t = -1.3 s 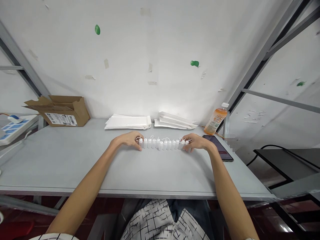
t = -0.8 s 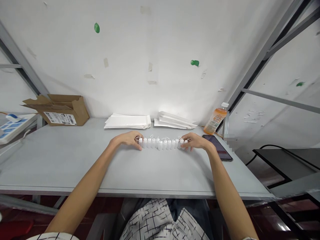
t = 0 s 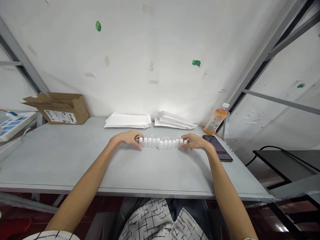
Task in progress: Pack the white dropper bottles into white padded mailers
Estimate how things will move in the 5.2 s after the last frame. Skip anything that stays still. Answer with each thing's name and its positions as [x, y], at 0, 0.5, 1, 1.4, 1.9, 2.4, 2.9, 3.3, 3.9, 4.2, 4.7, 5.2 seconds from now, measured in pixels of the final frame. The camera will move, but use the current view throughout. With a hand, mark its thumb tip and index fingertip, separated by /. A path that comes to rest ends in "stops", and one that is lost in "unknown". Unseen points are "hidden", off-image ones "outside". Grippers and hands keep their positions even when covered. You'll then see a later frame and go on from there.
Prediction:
white padded mailer: [178, 118] [178, 118] [175, 117] [164, 113] [166, 109] [157, 113] [171, 108] [178, 109] [176, 107] [174, 106] [133, 106] [130, 118]
left hand: [142, 150]/[141, 145] [138, 133]/[141, 134] [140, 132]/[138, 135] [142, 116]/[139, 113] [157, 121]/[160, 101] [150, 115]/[159, 106] [170, 109]/[175, 108] [178, 110]/[182, 109] [178, 109]/[181, 107] [176, 111]/[180, 107] [140, 111]/[136, 103] [134, 122]/[134, 116]
right hand: [181, 148]/[181, 146] [188, 130]/[186, 131] [185, 118]/[183, 118] [178, 116]/[174, 116] [169, 118]/[165, 114] [187, 115]/[183, 114] [188, 122]/[186, 121] [192, 124]/[191, 124] [190, 124]/[189, 125] [191, 124]/[190, 125] [195, 123]/[192, 124] [195, 123]/[191, 124]

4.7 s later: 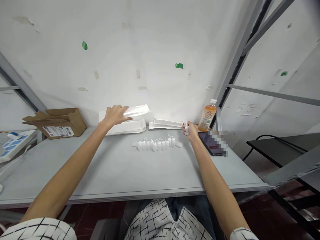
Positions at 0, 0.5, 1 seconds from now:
white padded mailer: [125, 113] [124, 124] [123, 125]
small white dropper bottle: [186, 127] [186, 127] [182, 135]
left hand: [133, 117]/[128, 109] [128, 128]/[128, 122] [138, 145]/[141, 143]
right hand: [187, 122]/[185, 123] [187, 122]/[184, 123] [179, 142]/[183, 139]

